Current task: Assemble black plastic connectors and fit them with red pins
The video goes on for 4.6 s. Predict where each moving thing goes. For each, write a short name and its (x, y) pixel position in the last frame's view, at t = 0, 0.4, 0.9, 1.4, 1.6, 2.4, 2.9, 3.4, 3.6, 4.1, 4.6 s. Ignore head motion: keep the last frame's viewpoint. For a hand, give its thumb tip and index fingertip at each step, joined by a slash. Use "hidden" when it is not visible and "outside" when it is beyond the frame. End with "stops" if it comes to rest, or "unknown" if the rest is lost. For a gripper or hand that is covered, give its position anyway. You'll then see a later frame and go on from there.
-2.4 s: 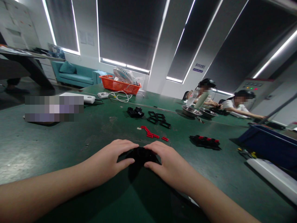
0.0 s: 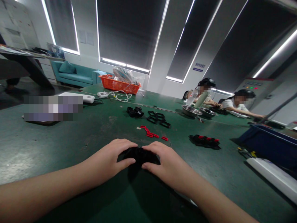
left hand: (131, 159)/(138, 149) (129, 163)/(138, 153) (131, 163)/(139, 156) stops

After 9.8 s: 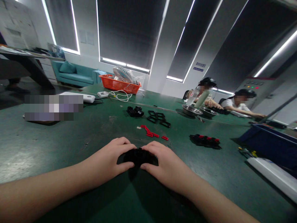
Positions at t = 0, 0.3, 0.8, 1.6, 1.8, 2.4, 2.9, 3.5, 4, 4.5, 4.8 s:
right hand: (143, 166)/(138, 155) (143, 167)/(139, 155) (143, 167)/(138, 153) (142, 167)/(137, 154) (142, 168)/(137, 153) (142, 167)/(137, 154) (141, 167)/(137, 152) (143, 166)/(136, 152) (141, 166)/(135, 152) (141, 166)/(135, 152) (140, 167)/(136, 149)

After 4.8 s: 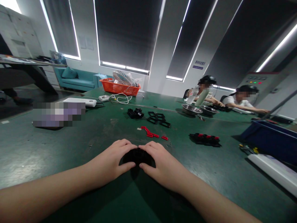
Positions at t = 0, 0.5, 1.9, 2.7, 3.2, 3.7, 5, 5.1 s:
right hand: (141, 166)/(136, 150) (142, 166)/(136, 152) (141, 164)/(137, 152) (142, 163)/(136, 150) (142, 164)/(137, 156) (142, 164)/(137, 158) stops

